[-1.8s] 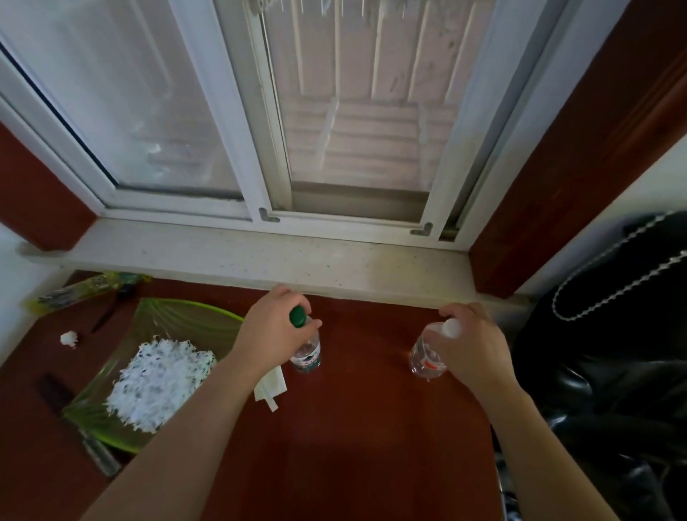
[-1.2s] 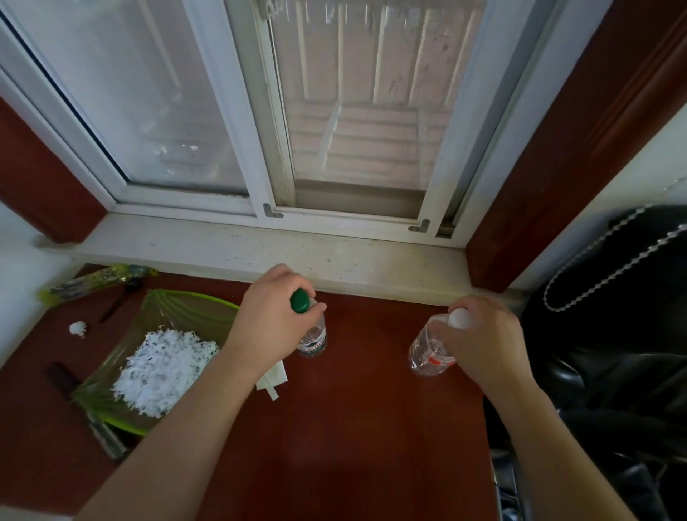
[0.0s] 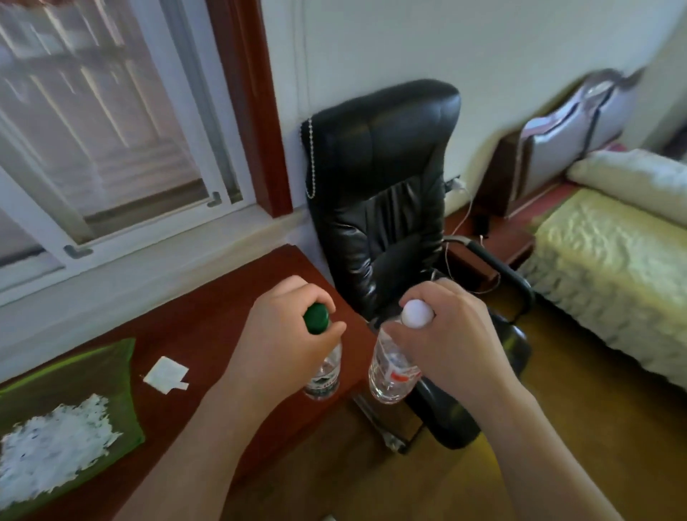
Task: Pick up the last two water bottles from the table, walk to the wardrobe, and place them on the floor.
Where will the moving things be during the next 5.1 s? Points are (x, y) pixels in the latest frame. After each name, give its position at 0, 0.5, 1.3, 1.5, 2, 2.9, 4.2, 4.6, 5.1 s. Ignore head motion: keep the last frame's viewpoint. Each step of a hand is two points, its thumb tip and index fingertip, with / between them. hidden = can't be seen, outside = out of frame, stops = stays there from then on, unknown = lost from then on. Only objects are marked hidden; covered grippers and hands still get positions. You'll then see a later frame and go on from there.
green-capped water bottle: (323, 361) (629, 438) outside outside outside hidden hidden hidden outside
white-capped red-label water bottle: (396, 359) outside outside outside outside hidden hidden hidden outside
left hand: (342, 326)/(333, 316) (680, 416)/(681, 398) outside outside outside unknown
right hand: (384, 324)/(402, 311) outside outside outside outside unknown

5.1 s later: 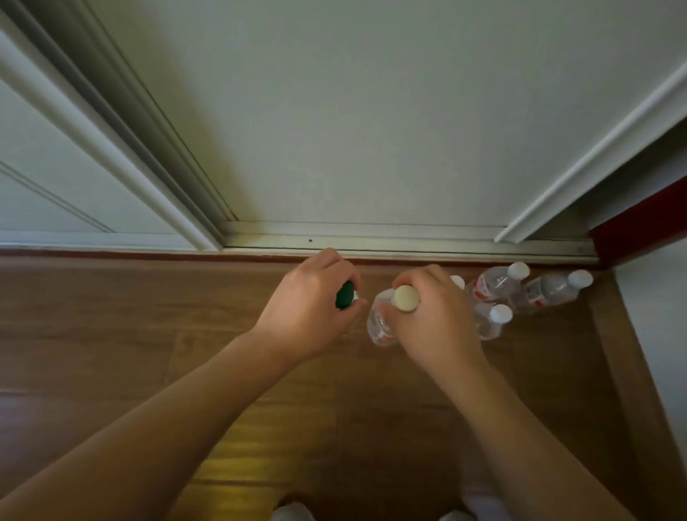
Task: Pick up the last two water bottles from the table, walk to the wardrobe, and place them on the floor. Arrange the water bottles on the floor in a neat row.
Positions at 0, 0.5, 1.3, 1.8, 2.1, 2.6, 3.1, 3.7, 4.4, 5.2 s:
left hand: (360, 300)/(354, 289) (360, 296)/(355, 286) (356, 305)/(354, 288) (360, 308)/(357, 280) (363, 305)/(359, 274) (369, 284)/(362, 236) (428, 262)/(414, 209) (594, 296)/(575, 242) (535, 286)/(534, 250) (520, 280)/(527, 266)
right hand: (383, 304)/(394, 289) (375, 290)/(387, 280) (373, 299)/(384, 286) (373, 300)/(387, 277) (378, 298)/(394, 272) (402, 271)/(410, 233) (472, 268)/(477, 211) (641, 297)/(645, 246) (567, 280)/(576, 246) (569, 285)/(566, 269)

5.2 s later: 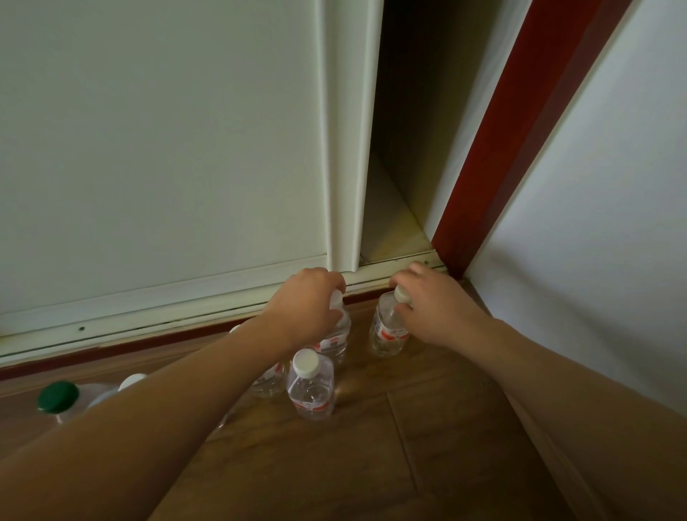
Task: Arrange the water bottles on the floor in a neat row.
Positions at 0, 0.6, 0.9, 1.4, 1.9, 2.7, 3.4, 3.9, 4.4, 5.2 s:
white-capped red-label water bottle: (391, 324) (412, 328) (418, 330) (420, 329) (424, 332) (418, 332) (419, 324) (425, 332) (433, 349) (435, 351)
white-capped red-label water bottle: (334, 331) (368, 331) (374, 333) (373, 335) (373, 341) (372, 340) (382, 332) (388, 340) (394, 354) (394, 355)
left hand: (338, 309)/(344, 290) (372, 308)/(384, 293) (387, 314)/(391, 298) (375, 315)/(395, 303) (394, 311)/(381, 297) (382, 323)/(385, 304) (395, 310)/(392, 298) (406, 318)/(400, 307) (413, 334)/(406, 321) (412, 335)/(406, 322)
right hand: (393, 300)/(387, 282) (412, 304)/(405, 283) (419, 309)/(414, 290) (419, 307)/(412, 287) (421, 309)/(416, 289) (416, 314)/(411, 294) (416, 307)/(407, 286) (424, 317)/(419, 297) (434, 333)/(428, 311) (436, 332)/(430, 313)

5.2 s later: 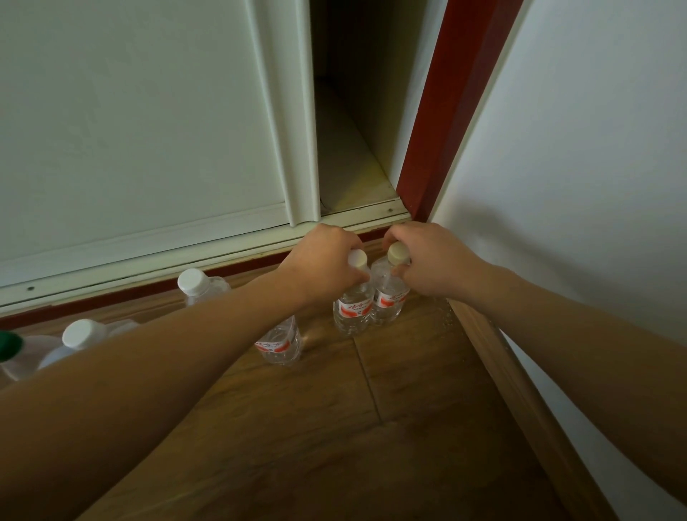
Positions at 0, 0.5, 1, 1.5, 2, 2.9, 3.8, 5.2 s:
white-capped red-label water bottle: (389, 286) (389, 284) (387, 283) (389, 283) (389, 284) (374, 291) stops
white-capped red-label water bottle: (352, 295) (353, 293) (351, 294) (352, 293) (352, 293) (330, 313) stops
white-capped red-label water bottle: (278, 339) (278, 339) (278, 339) (278, 339) (278, 339) (278, 339) (280, 327) (302, 314)
white-capped red-label water bottle: (204, 290) (204, 290) (204, 290) (204, 290) (204, 290) (204, 290) (201, 314) (216, 333)
left hand: (368, 273)/(363, 262) (369, 272)/(363, 260) (368, 272)/(359, 257) (363, 272)/(359, 257) (364, 275)/(358, 255) (334, 267)/(322, 222) (211, 297)/(213, 268) (211, 308)/(235, 288)
right hand: (392, 270)/(385, 251) (389, 270)/(383, 248) (391, 268)/(384, 248) (389, 268)/(387, 249) (384, 270)/(384, 248) (353, 256)/(349, 224) (241, 319)/(235, 285) (275, 307)/(263, 284)

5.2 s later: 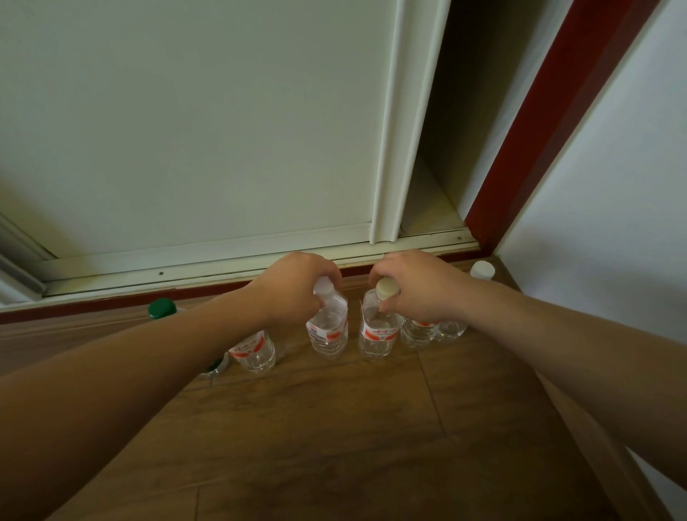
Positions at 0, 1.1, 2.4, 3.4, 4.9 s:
white-capped red-label water bottle: (380, 320) (383, 320) (384, 319) (392, 317) (394, 314)
white-capped red-label water bottle: (327, 320) (337, 327) (343, 323) (357, 323) (359, 322)
left hand: (321, 301)/(343, 286) (353, 290)/(332, 282) (354, 306)/(353, 289) (369, 304)/(366, 289) (373, 308)/(369, 277)
right hand: (375, 305)/(366, 285) (379, 305)/(371, 286) (382, 303)/(371, 285) (392, 299)/(381, 283) (394, 297)/(383, 277)

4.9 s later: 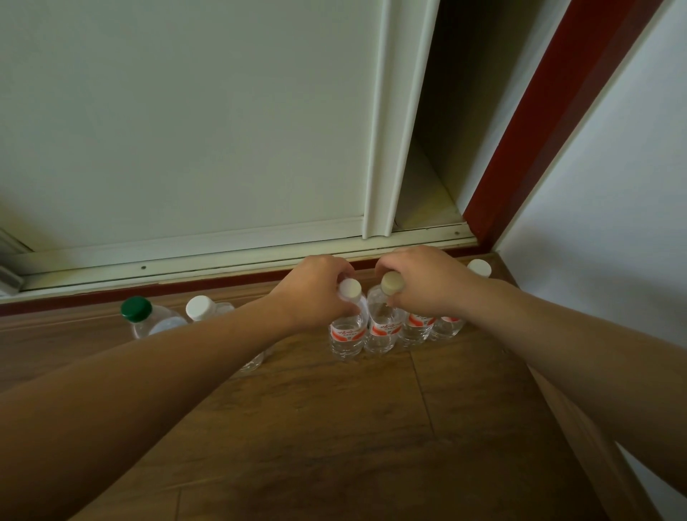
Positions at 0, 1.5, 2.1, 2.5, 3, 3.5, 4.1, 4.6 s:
green-capped water bottle: (153, 321) (153, 321) (144, 340) (154, 336) (185, 342) (215, 340) (248, 333) (254, 333)
white-capped red-label water bottle: (223, 325) (223, 325) (219, 338) (222, 338) (249, 334) (273, 329) (301, 323) (305, 326)
white-capped red-label water bottle: (383, 316) (368, 327) stops
left hand: (360, 309)/(357, 276) (116, 316)/(121, 266) (153, 321)/(159, 294) (160, 314)/(161, 298) (194, 322)/(197, 301) (219, 318)/(226, 291) (256, 312)/(260, 289) (263, 314)/(266, 291)
right hand: (383, 297)/(373, 275) (163, 309)/(156, 264) (191, 327)/(182, 311) (197, 326)/(197, 313) (219, 320)/(217, 298) (246, 316)/(244, 292) (281, 308)/(276, 287) (287, 315)/(284, 295)

